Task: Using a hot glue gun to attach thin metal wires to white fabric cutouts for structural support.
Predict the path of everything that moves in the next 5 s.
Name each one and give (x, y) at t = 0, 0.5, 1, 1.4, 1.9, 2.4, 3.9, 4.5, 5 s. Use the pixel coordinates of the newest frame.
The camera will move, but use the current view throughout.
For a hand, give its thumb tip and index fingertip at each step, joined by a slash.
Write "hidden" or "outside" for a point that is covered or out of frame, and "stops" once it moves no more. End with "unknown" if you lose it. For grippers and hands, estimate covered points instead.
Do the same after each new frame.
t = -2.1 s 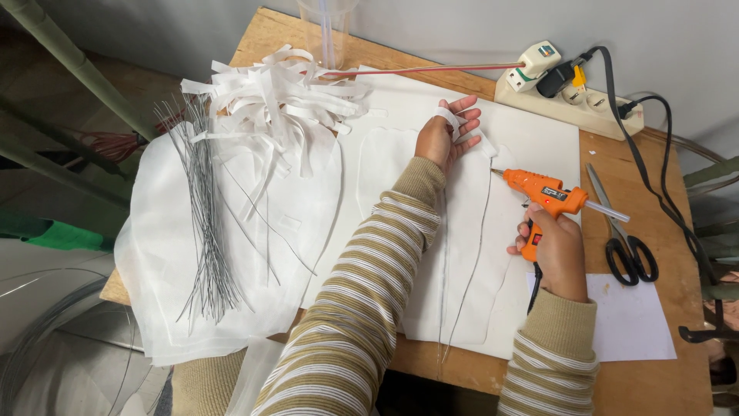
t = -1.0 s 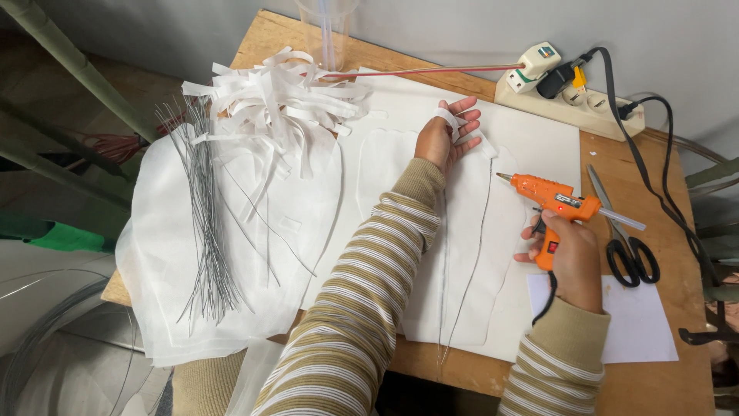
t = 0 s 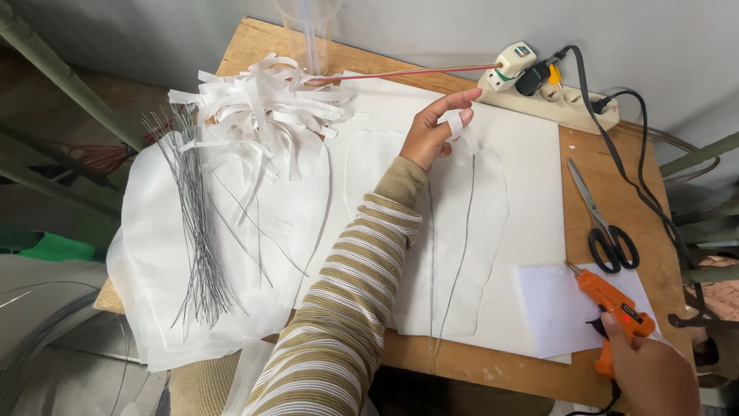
white fabric strip: (455, 125) (494, 164) (486, 177) (488, 179) (478, 195) (474, 206) (465, 211) stops
left hand: (471, 116)/(480, 94) (501, 163)/(514, 140) (458, 144)/(471, 138) (457, 155)/(470, 147) (460, 154)/(471, 151) (460, 152)/(469, 152) (455, 172)/(471, 156) (454, 178)/(475, 163) (455, 179)/(470, 156)
right hand: (607, 308)/(622, 376) (513, 193)/(531, 142) (500, 178)/(499, 165) (497, 176)/(496, 170) (480, 201)/(481, 202) (474, 208)/(474, 212) (472, 230)/(464, 218) (469, 229)/(462, 220) (463, 227)/(462, 222)

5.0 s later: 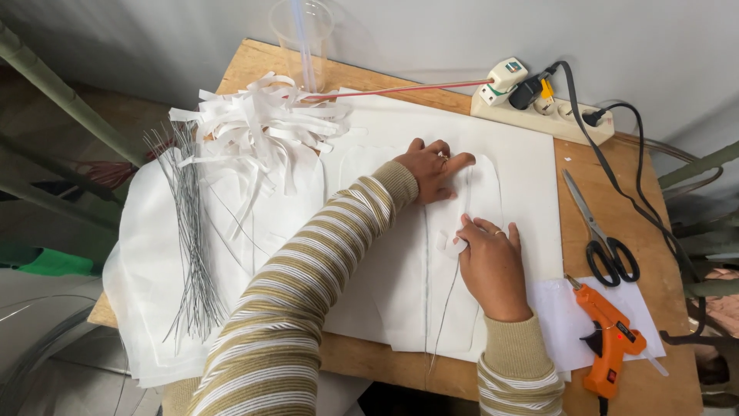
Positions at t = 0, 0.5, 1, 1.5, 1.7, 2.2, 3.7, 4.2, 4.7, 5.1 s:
orange hot glue gun: (611, 328) (611, 328) (611, 328) (611, 328) (611, 328) (611, 328) (612, 327) (621, 329) (632, 334) (568, 252)
white fabric strip: (463, 222) (463, 221) (463, 222) (462, 221) (461, 222) (460, 222) (463, 260) (484, 217) (472, 162) (463, 164)
left hand: (452, 192)/(467, 169) (451, 191)/(472, 166) (459, 197)/(462, 166) (457, 195)/(467, 167) (452, 197)/(465, 176) (450, 198)/(466, 185) (453, 239)/(467, 242) (482, 205)/(486, 209) (469, 150)/(472, 146) (461, 148)/(462, 149)
right hand: (461, 240)/(459, 235) (462, 241)/(459, 235) (462, 242)/(459, 235) (460, 242)/(458, 235) (460, 243)/(458, 236) (456, 242)/(458, 234) (590, 345)/(615, 370) (621, 355)/(607, 349) (625, 371)/(606, 352) (556, 293)/(543, 263)

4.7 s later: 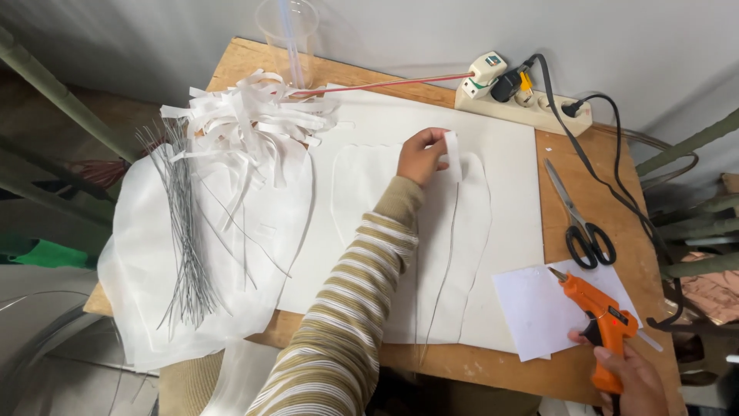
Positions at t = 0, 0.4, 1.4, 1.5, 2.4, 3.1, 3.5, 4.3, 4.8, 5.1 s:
orange hot glue gun: (604, 312) (541, 235) (511, 202) (511, 203) (511, 204) (504, 198) stops
right hand: (598, 347)/(582, 331) (531, 274)/(520, 247) (502, 231)/(500, 213) (502, 231)/(499, 214) (500, 233)/(499, 217) (498, 215)/(495, 213) stops

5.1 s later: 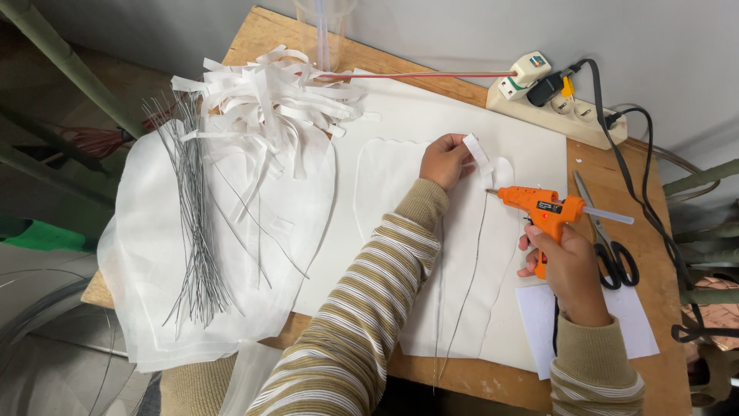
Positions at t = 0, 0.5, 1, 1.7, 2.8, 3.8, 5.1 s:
orange hot glue gun: (544, 209) (545, 213) (545, 212) (544, 212) (545, 216) (546, 219) (547, 224)
right hand: (531, 226)/(526, 229) (531, 231)/(526, 234) (531, 230)/(526, 234) (529, 231)/(525, 236) (532, 236)/(529, 244) (533, 240)/(531, 249) (534, 245)/(531, 251)

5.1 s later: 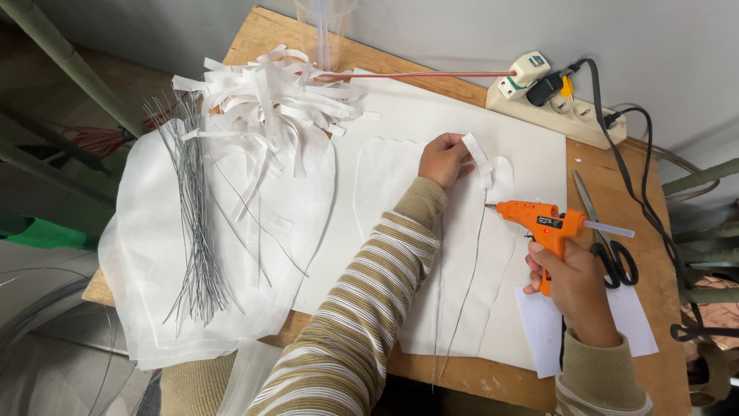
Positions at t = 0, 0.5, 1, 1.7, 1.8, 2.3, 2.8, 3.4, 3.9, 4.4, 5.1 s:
orange hot glue gun: (546, 224) (545, 224) (545, 227) (544, 228) (544, 228) (546, 228) (545, 228) (546, 231) (581, 274) (609, 316) (611, 323)
white fabric strip: (477, 154) (477, 153) (477, 154) (477, 154) (475, 154) (476, 154) (477, 154) (476, 154) (479, 157) (496, 171) (486, 189)
left hand: (469, 143)/(469, 147) (469, 143)/(468, 147) (469, 144)/(468, 147) (469, 144)/(468, 147) (469, 144)/(466, 148) (469, 142)/(467, 146) (469, 142)/(468, 146) (469, 142)/(467, 146) (472, 147)/(471, 147) (494, 161)/(501, 156) (494, 166)/(510, 158)
right hand: (532, 246)/(530, 252) (532, 245)/(530, 254) (532, 248)/(530, 257) (531, 250)/(533, 261) (531, 250)/(531, 259) (532, 250)/(533, 261) (532, 250)/(531, 259) (531, 253)/(533, 263) (576, 298)/(565, 271) (624, 328)/(610, 370) (497, 196)/(506, 173)

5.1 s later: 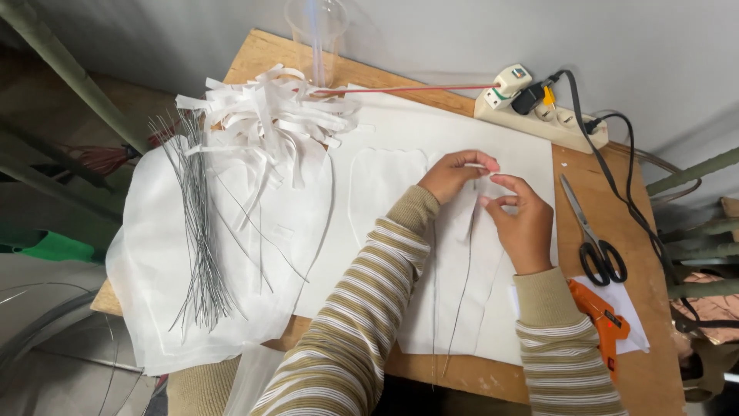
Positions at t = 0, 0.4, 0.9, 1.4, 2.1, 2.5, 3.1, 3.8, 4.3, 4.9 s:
white fabric strip: (477, 193) (467, 215) (487, 219) (475, 223) (469, 227) (472, 241) stops
left hand: (485, 172)/(499, 163) (456, 184)/(477, 178) (459, 181)/(472, 179) (462, 180)/(471, 182) (469, 197)/(470, 185) (473, 210)/(472, 183) (475, 226)/(473, 183) (475, 236)/(475, 179) stops
right hand: (488, 199)/(495, 177) (465, 230)/(489, 224) (505, 239)/(499, 222) (485, 259)/(479, 250) (471, 258)/(468, 253) (481, 257)/(474, 252) (507, 219)/(479, 201) (506, 227)/(480, 204) (512, 218)/(492, 196) (509, 208)/(491, 186)

